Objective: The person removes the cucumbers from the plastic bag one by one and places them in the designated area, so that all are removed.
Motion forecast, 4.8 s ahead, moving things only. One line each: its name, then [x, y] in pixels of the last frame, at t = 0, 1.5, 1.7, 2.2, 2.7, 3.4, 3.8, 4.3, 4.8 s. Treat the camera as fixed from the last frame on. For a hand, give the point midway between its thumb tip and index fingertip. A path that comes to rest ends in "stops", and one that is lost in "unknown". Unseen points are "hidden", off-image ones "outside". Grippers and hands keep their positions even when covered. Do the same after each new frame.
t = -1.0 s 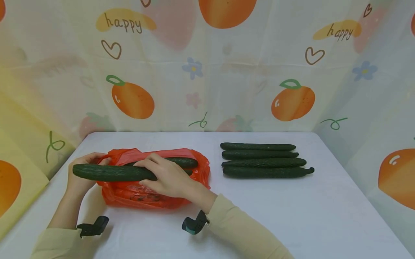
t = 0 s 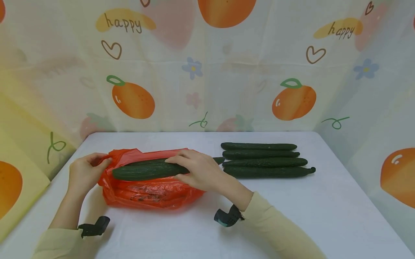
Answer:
dark green cucumber: [167, 168] [241, 162] [246, 165] [256, 174] [265, 181] stops
right hand: [168, 169] [235, 162] [241, 165] [251, 175] [259, 182] [259, 182] [260, 182] [261, 181] [257, 177]

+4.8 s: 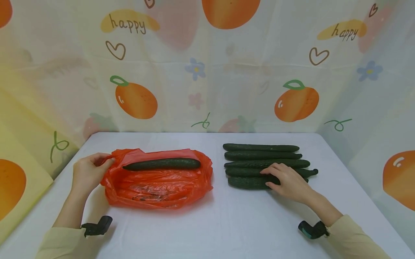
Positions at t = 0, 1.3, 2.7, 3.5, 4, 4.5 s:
right hand: [259, 178] [216, 163] [154, 159] [151, 154] [160, 157] [166, 159]

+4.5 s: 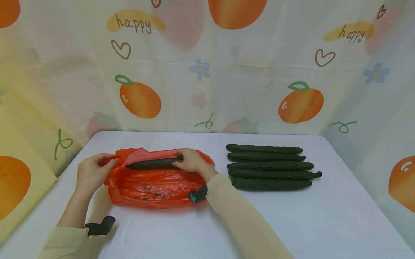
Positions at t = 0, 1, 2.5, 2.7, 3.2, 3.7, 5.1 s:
dark green cucumber: [165, 163] [165, 164] [152, 159] [147, 161] [131, 164] [148, 165] [239, 170]
right hand: [169, 159] [170, 162] [168, 159] [164, 159] [156, 159] [171, 159] [248, 169]

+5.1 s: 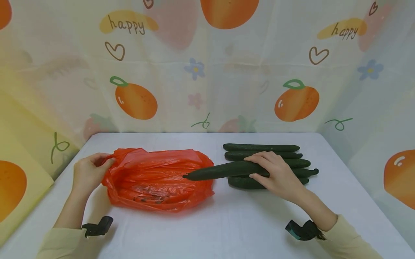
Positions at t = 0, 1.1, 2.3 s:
dark green cucumber: [235, 169] [267, 189] [269, 192]
right hand: [244, 168] [279, 188] [280, 192]

